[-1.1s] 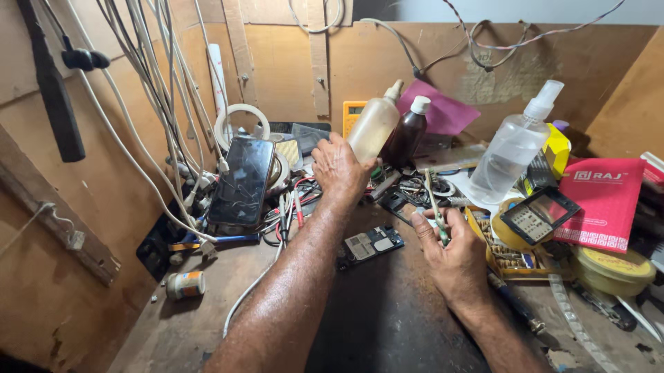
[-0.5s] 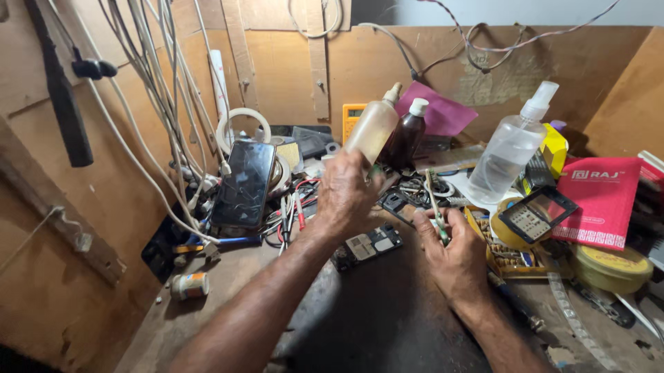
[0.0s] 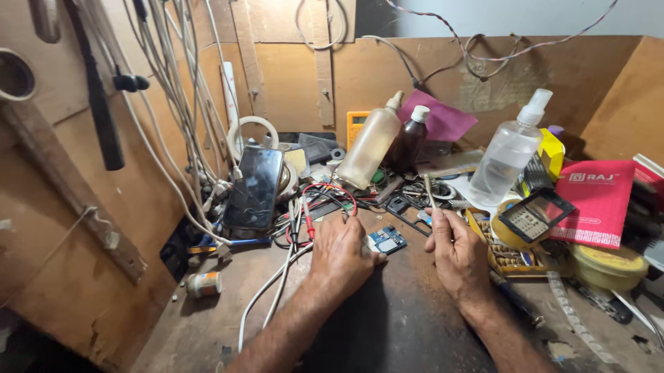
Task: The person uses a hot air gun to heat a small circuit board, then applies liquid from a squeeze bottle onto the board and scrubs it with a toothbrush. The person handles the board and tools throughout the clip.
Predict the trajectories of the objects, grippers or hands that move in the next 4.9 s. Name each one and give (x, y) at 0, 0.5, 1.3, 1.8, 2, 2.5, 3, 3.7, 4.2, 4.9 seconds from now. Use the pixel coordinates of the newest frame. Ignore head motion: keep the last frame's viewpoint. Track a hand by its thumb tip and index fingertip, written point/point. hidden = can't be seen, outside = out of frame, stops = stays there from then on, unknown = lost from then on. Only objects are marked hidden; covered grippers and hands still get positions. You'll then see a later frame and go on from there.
green and white toothbrush: (433, 204) (416, 223) (410, 233) (417, 221) (405, 229) (411, 228) (420, 226) (418, 227) (408, 223) (418, 224)
small blue circuit board: (382, 241) (372, 237) (372, 234) (370, 232) (370, 233) (371, 231) (370, 233) (372, 233) (369, 232) (366, 235)
left hand: (384, 259)/(359, 236) (375, 252)/(358, 237) (374, 250)/(357, 235) (374, 249)/(356, 238) (373, 248)/(356, 236) (373, 248)/(355, 236) (373, 249)/(355, 236) (373, 247)/(355, 234) (372, 249)/(354, 239) (370, 252)/(353, 242)
right hand: (435, 214)/(425, 213) (412, 227)/(413, 209) (404, 236)/(399, 221) (410, 232)/(405, 220) (402, 240)/(397, 226) (406, 237)/(398, 224) (408, 235)/(400, 223) (405, 233)/(400, 223) (403, 226)/(398, 213) (406, 236)/(400, 224)

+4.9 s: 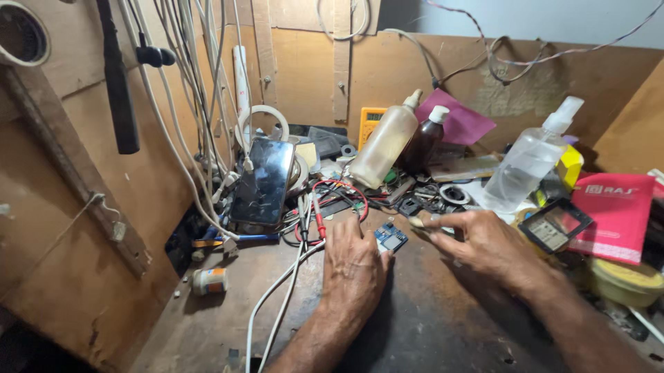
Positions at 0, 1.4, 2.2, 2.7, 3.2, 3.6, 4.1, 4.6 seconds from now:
green and white toothbrush: (441, 230) (411, 231) (442, 234) (436, 231) (428, 236) (433, 239) (439, 236) (430, 233)
right hand: (428, 241)/(421, 228) (405, 235)/(402, 219) (427, 244)/(427, 231) (422, 245)/(420, 231) (417, 245)/(414, 227) (425, 250)/(424, 233) (433, 251)/(433, 235) (425, 247)/(424, 231)

